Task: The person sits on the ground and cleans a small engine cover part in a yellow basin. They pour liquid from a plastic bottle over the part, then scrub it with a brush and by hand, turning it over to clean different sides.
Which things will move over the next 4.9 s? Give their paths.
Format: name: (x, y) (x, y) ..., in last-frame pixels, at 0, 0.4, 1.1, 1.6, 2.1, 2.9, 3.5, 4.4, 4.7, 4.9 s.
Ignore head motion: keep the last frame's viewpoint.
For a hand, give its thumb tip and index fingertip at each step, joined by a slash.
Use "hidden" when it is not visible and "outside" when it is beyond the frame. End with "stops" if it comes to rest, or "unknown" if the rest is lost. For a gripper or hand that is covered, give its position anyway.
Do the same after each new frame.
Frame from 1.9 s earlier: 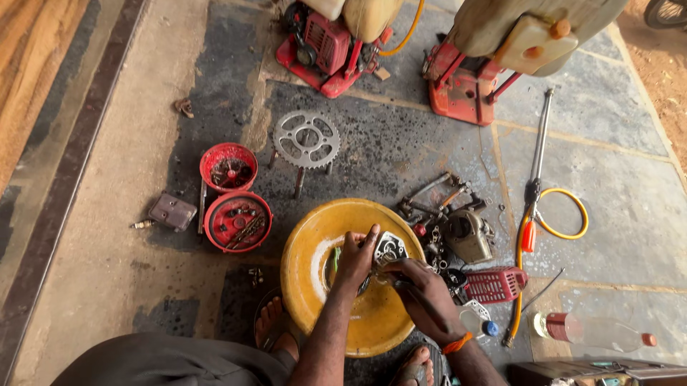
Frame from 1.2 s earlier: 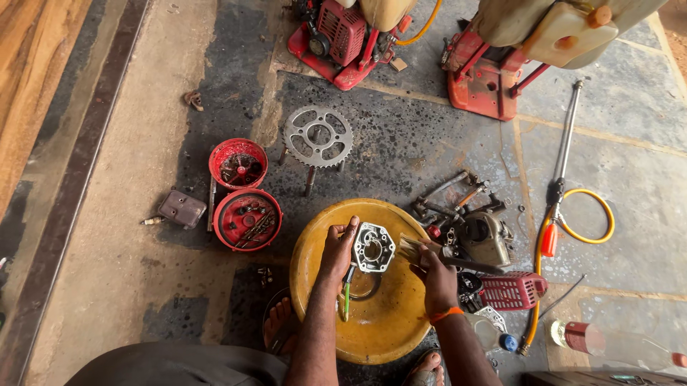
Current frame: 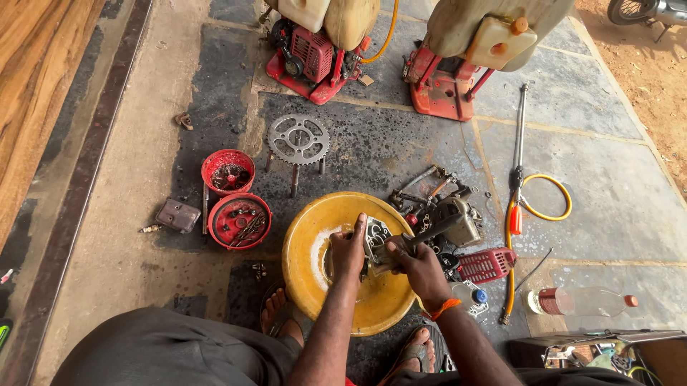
silver metal engine housing: (375, 239) (361, 260) (339, 253) (347, 251) (351, 244) (367, 258) (343, 239) (367, 236) (369, 246) (369, 254)
black-handled cleaning brush: (416, 238) (427, 245) (379, 264) (379, 252) (405, 268) (416, 271) (372, 278) (411, 263) (368, 262) (372, 264)
left hand: (363, 217)/(346, 235) (347, 229)/(357, 243) (321, 232)/(331, 240) (328, 231)/(335, 238) (329, 228)/(335, 236) (340, 234)/(347, 246) (329, 220)/(331, 222) (364, 221)/(363, 222) (352, 222)/(374, 239) (355, 231)/(371, 247)
right hand: (386, 247)/(383, 249) (409, 247)/(415, 246) (365, 263)/(369, 260) (374, 259)/(377, 246) (386, 264)/(385, 257) (387, 262)/(387, 252) (358, 275)/(360, 273) (386, 261)/(382, 250) (373, 266)/(370, 250) (378, 271)/(372, 255)

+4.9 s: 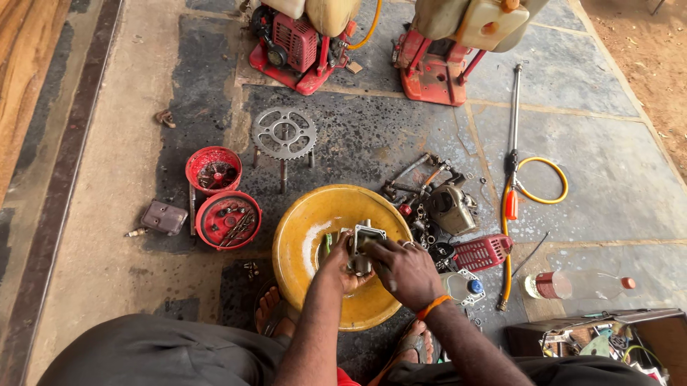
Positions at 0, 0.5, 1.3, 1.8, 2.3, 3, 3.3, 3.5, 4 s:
silver metal engine housing: (365, 244) (366, 239) (342, 226) (335, 236) (333, 237) (339, 228) (350, 227) stops
black-handled cleaning brush: (368, 254) (373, 247) (374, 257) (384, 248) (380, 243) (380, 267) (385, 268) stops
clear plastic bottle with blue cap: (456, 285) (456, 285) (456, 285) (456, 285) (456, 285) (456, 285) (438, 290) (433, 300) (470, 286)
left hand: (349, 222)/(367, 237) (354, 215)/(366, 224) (332, 210)/(335, 223) (322, 217)/(321, 227) (312, 221)/(326, 227) (318, 218)/(353, 225) (329, 214)/(357, 226) (337, 213)/(348, 226) (343, 212)/(343, 222)
right hand: (374, 260)/(368, 245) (378, 250)/(378, 237) (374, 263)/(372, 246) (376, 259)/(375, 244) (376, 247)/(377, 236) (397, 269)/(404, 270) (441, 311)/(455, 284) (416, 313)/(429, 305) (476, 256)/(454, 268)

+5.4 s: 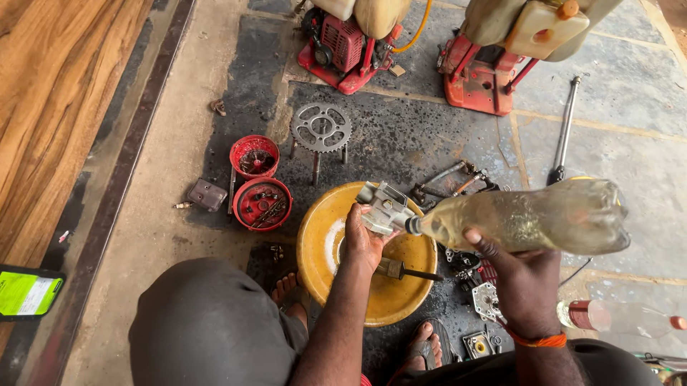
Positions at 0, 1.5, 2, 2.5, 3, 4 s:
silver metal engine housing: (383, 208) (399, 240) (398, 234) (405, 231) (410, 235) (388, 225)
clear plastic bottle with blue cap: (522, 220) (518, 211) (547, 214) (540, 221) (521, 225) (541, 210)
left hand: (362, 201)/(373, 197) (404, 233)/(398, 207) (387, 206)/(391, 208) (383, 208)/(401, 218) (397, 206)/(405, 210) (371, 224)/(385, 221)
right hand: (472, 234)/(486, 213) (472, 238)/(491, 217) (493, 232)/(511, 215) (482, 234)/(504, 216) (470, 250)/(488, 227) (518, 214)/(525, 206)

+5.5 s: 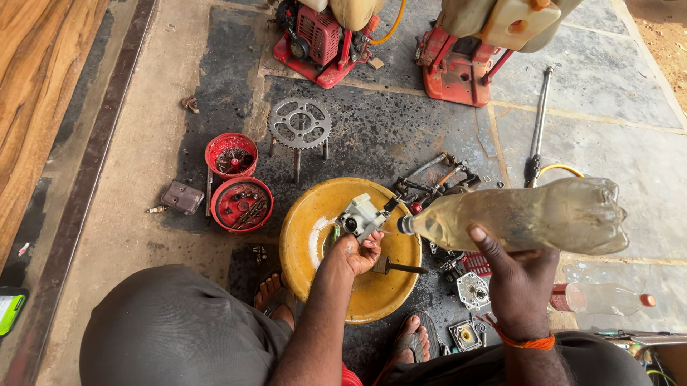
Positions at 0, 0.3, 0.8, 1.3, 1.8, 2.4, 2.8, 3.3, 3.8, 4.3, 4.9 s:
silver metal engine housing: (364, 218) (370, 224) (385, 232) (382, 224) (391, 240) (398, 230) (397, 226) (407, 230) (392, 217) (395, 226) (378, 216)
clear plastic bottle with blue cap: (516, 218) (524, 221) (549, 214) (542, 217) (522, 214) (539, 211) (552, 218) (555, 217) (559, 222) (545, 228) (534, 226)
left hand: (376, 221)/(386, 224) (367, 221)/(373, 221) (351, 195)/(385, 218) (357, 208)/(380, 210) (377, 216)/(395, 218) (388, 212)/(402, 215) (383, 204)/(399, 208) (396, 212)/(403, 210) (364, 201)/(390, 209) (370, 203)/(388, 208) (373, 193)/(370, 207)
right hand: (472, 231)/(486, 216) (481, 233)/(495, 216) (522, 219)/(533, 203) (538, 213)/(528, 202) (476, 228)/(491, 212) (493, 220)/(510, 205) (503, 221)/(523, 208) (506, 223)/(527, 210) (507, 227)/(536, 210) (484, 238)/(512, 217) (481, 237)/(509, 213)

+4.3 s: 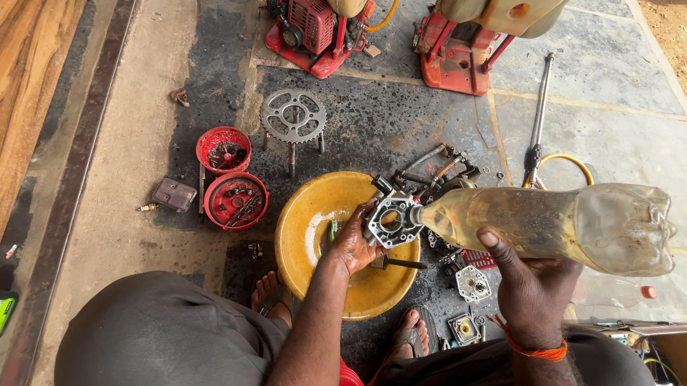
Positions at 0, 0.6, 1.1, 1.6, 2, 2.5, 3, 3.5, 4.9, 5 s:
silver metal engine housing: (393, 220) (375, 210) (376, 195) (368, 185) (374, 207) (381, 209) (384, 208) (382, 203) (367, 189) (365, 184)
clear plastic bottle with blue cap: (549, 224) (537, 222) (506, 224) (527, 219) (565, 222) (555, 233) (547, 236) (549, 237) (507, 224) (508, 223)
left hand: (367, 197)/(386, 201) (370, 187)/(367, 201) (384, 181)/(355, 170) (370, 173)/(358, 164) (350, 183)/(368, 194) (357, 184)/(375, 193) (358, 188)/(374, 193) (365, 183)/(373, 179) (378, 187)/(347, 153) (381, 186)/(351, 143)
right hand: (484, 235)/(514, 213) (482, 233)/(511, 208) (527, 212)/(504, 209) (556, 215)/(519, 202) (496, 227)/(523, 212) (484, 241)/(519, 214) (483, 248)/(516, 219) (484, 249)/(511, 226) (532, 211)/(495, 208) (538, 211)/(499, 206)

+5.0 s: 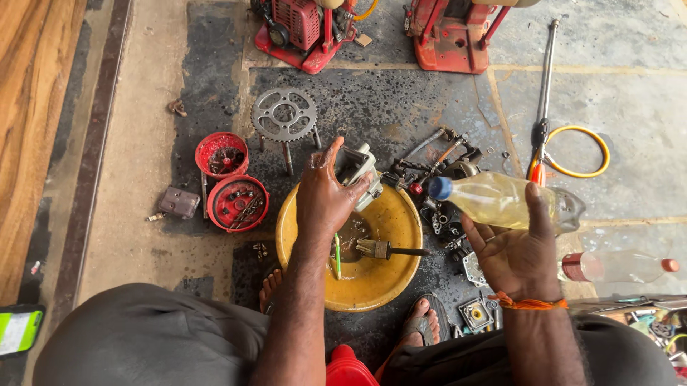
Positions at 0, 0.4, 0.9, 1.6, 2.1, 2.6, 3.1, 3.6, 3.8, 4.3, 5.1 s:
silver metal engine housing: (357, 176) (357, 155) (362, 196) (364, 194) (361, 201) (379, 216) (382, 219) (386, 212) (389, 211) (372, 201) (375, 188)
clear plastic bottle with blue cap: (507, 203) (525, 199) (516, 197) (512, 198) (531, 196) (519, 218) (516, 220) (531, 205) (536, 206) (546, 194) (456, 261)
left hand: (373, 176)/(340, 136) (351, 157)/(337, 122) (333, 177)/(350, 182) (327, 171)/(362, 170) (340, 181)/(372, 182) (362, 193)/(390, 205) (364, 188)/(391, 207) (356, 185)/(382, 199) (365, 187)/(386, 210) (370, 191)/(354, 181) (379, 182)/(352, 167)
right hand: (535, 188)/(499, 186) (570, 187)/(521, 180) (557, 186)/(509, 181) (551, 181)/(502, 183) (545, 197)/(528, 177) (448, 238)/(471, 217) (444, 241)/(468, 215) (494, 213)/(547, 185) (491, 219)/(541, 193) (526, 199)/(541, 182) (472, 243)/(443, 245)

